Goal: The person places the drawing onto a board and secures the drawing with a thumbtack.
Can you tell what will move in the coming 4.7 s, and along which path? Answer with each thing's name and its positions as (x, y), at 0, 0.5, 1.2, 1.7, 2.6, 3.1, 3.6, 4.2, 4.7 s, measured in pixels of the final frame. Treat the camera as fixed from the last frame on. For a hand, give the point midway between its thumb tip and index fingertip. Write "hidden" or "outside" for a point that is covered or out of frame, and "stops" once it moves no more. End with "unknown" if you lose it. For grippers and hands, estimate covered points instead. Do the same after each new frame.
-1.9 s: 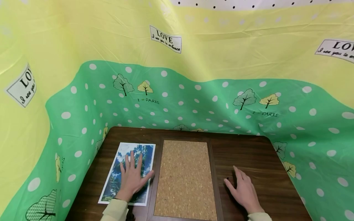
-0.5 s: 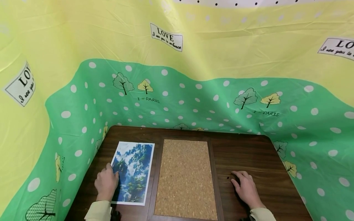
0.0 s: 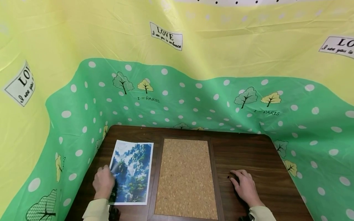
landscape drawing on paper: (129, 171) (127, 173) (124, 172) (136, 172) (153, 176) (160, 176) (167, 175) (176, 175) (184, 177)
left hand: (113, 175) (108, 175) (104, 177) (119, 175) (136, 177) (143, 178) (150, 177) (159, 178) (167, 178)

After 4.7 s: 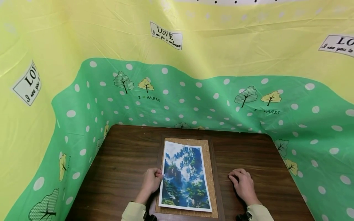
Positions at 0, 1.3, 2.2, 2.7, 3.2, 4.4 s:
small black thumbtack: (228, 176) (227, 174) (207, 156) (199, 150) (195, 148) (190, 145)
right hand: (236, 177) (234, 175) (214, 157) (204, 152) (201, 149) (195, 147)

